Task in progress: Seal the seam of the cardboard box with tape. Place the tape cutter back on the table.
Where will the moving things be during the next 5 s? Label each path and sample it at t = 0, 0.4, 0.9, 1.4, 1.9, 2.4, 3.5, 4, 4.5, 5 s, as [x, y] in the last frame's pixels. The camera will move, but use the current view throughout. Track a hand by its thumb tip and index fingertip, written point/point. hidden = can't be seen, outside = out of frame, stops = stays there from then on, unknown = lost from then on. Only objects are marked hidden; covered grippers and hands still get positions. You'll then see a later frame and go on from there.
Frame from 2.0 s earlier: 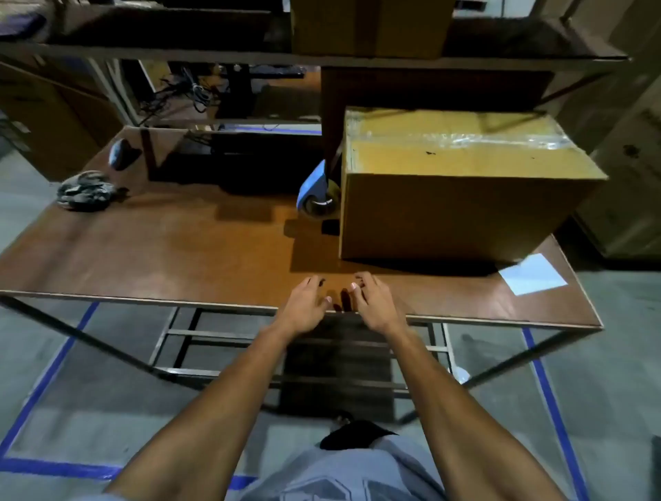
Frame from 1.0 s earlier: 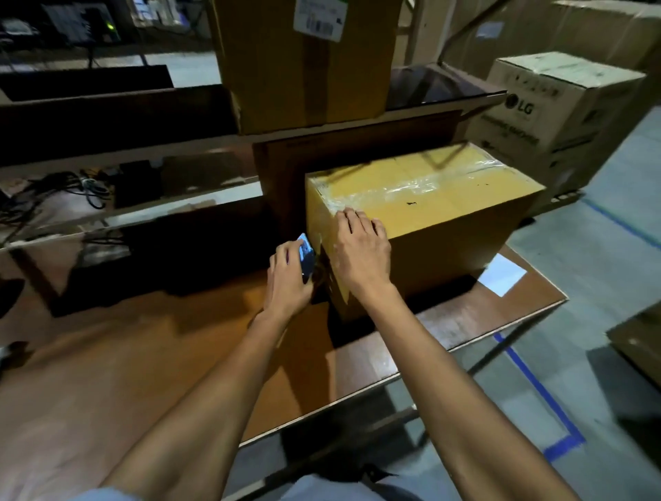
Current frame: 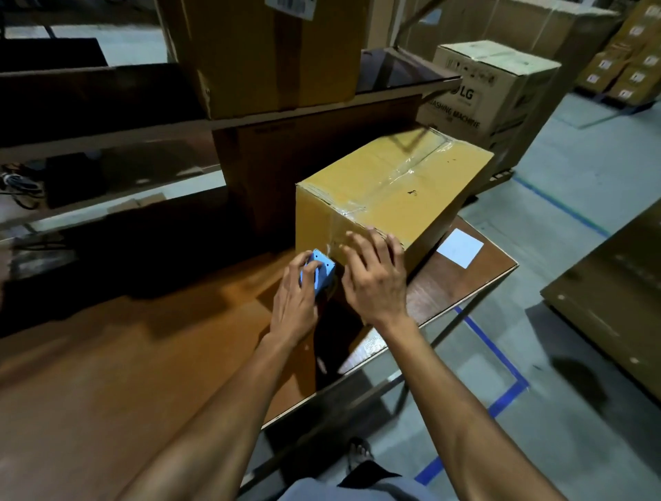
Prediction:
blue tape cutter with clear tape roll: [320, 276] [325, 271] [333, 265] [333, 263] [335, 264] [336, 264] [320, 283] [294, 296] [263, 317] [254, 314]
left hand: [311, 303]/[318, 265] [320, 299]/[326, 258] [317, 292]/[327, 253] [312, 297]/[330, 256] [318, 299]/[332, 253] [317, 300]/[334, 255] [318, 283]/[318, 254] [298, 273]/[294, 250] [261, 288]/[266, 278] [227, 274]/[233, 290]
right hand: [354, 264]/[350, 243] [337, 239]/[360, 196] [337, 245]/[352, 190] [337, 257]/[345, 190] [341, 258]/[344, 191] [342, 257]/[347, 191] [337, 264]/[347, 190] [314, 268]/[305, 222] [270, 286]/[265, 269] [267, 297]/[267, 301]

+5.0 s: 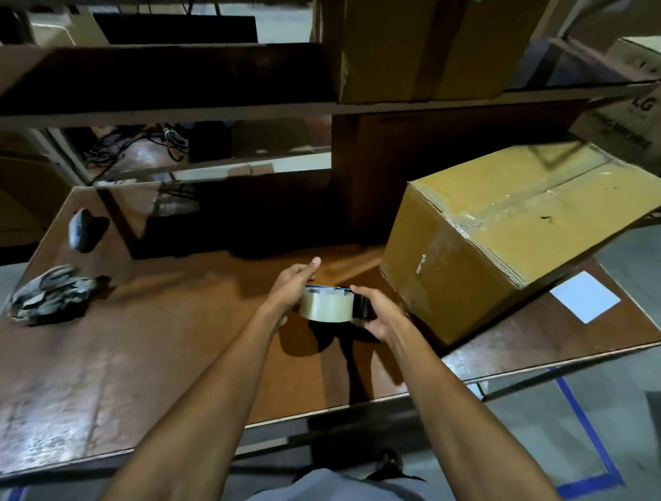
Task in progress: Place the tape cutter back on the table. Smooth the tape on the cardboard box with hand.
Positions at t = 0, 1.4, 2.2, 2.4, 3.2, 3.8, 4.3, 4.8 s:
left hand: [317, 259]/[318, 274] [406, 260]/[396, 263] [473, 263]/[438, 233] [465, 284]/[428, 255] [467, 274]/[433, 246] [466, 272]/[432, 245] [463, 281]/[433, 254] [481, 271]/[450, 237]
right hand: [347, 290]/[346, 294] [434, 240]/[433, 233] [468, 224]/[465, 203] [469, 223]/[472, 203] [484, 214]/[500, 187] [483, 224]/[484, 204] [484, 224]/[472, 210] [489, 224]/[464, 213]

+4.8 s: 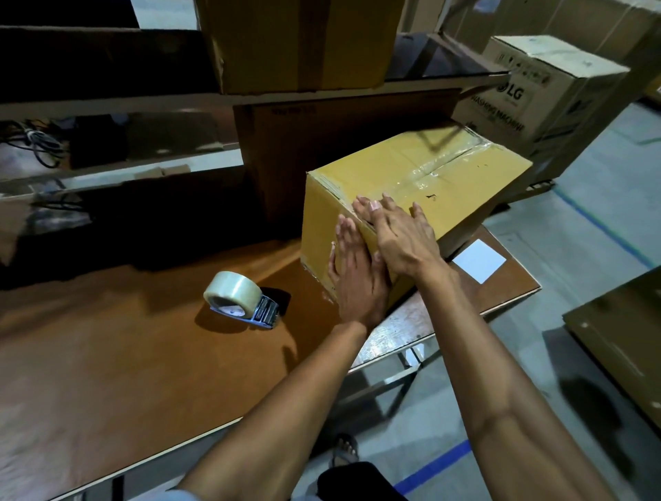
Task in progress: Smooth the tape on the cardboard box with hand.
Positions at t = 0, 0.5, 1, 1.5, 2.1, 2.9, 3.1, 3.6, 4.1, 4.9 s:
left hand: [379, 251]/[349, 221] [373, 240]/[347, 210] [365, 250]/[338, 220] [360, 263]/[340, 232] [363, 268]/[339, 240] [373, 246]/[346, 216] [371, 258]/[346, 228] [366, 233]/[340, 204] [381, 245]/[354, 213] [368, 245]/[344, 212]
right hand: [375, 205]/[359, 197] [370, 209]/[356, 195] [368, 213]/[361, 189] [368, 209]/[362, 195] [366, 211]/[367, 190] [368, 216]/[361, 197] [370, 210]/[373, 197] [364, 208]/[351, 194] [372, 207]/[359, 202] [370, 205]/[361, 197]

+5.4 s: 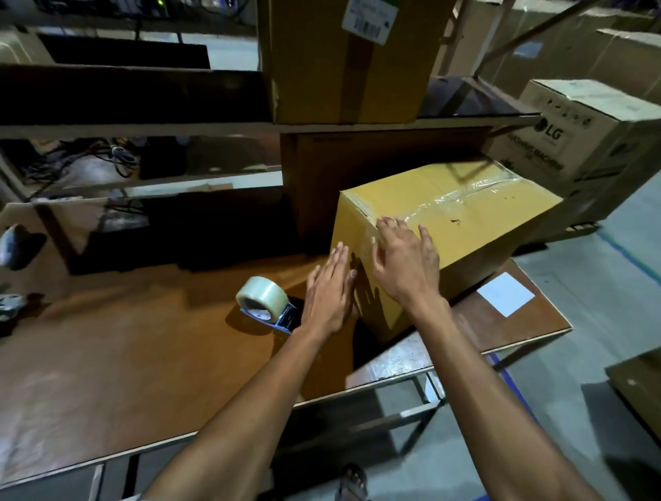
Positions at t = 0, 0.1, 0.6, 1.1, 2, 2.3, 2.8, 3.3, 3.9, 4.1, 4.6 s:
left hand: [354, 270]/[345, 247] [338, 267]/[333, 246] [276, 289]/[272, 269] [278, 296]/[259, 270] [278, 289]/[255, 262] [278, 289]/[256, 263] [286, 314]/[247, 263] [284, 316]/[236, 266] [284, 312]/[234, 269] stops
right hand: [375, 239]/[382, 220] [357, 249]/[363, 226] [311, 307]/[312, 300] [301, 321]/[305, 317] [290, 314]/[292, 324] [293, 312]/[292, 321] [292, 312]/[293, 318] [293, 315]/[294, 318] [297, 316]/[299, 320] stops

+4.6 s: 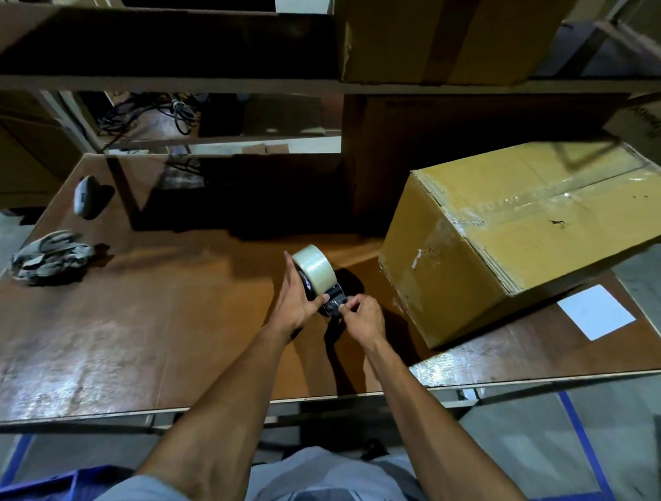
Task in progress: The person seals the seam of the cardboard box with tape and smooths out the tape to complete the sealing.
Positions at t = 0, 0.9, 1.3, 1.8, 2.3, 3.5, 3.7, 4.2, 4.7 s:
yellow-brown cardboard box: [516, 230] [516, 230] [516, 230] [516, 230] [516, 230] [530, 235] [528, 227] [523, 221] [523, 221]
left hand: [332, 299]/[285, 250] [336, 299]/[287, 247] [330, 297]/[295, 240] [315, 295]/[287, 252] [309, 318]/[287, 282] [461, 306]/[439, 283] [452, 294]/[426, 267] [393, 278]/[388, 251] [299, 288]/[292, 261]
right hand: [344, 308]/[345, 310] [342, 310]/[346, 310] [340, 314]/[349, 303] [335, 328]/[347, 297] [345, 336]/[358, 307] [494, 344]/[511, 299] [476, 332]/[490, 284] [443, 306]/[451, 278] [332, 294]/[338, 267]

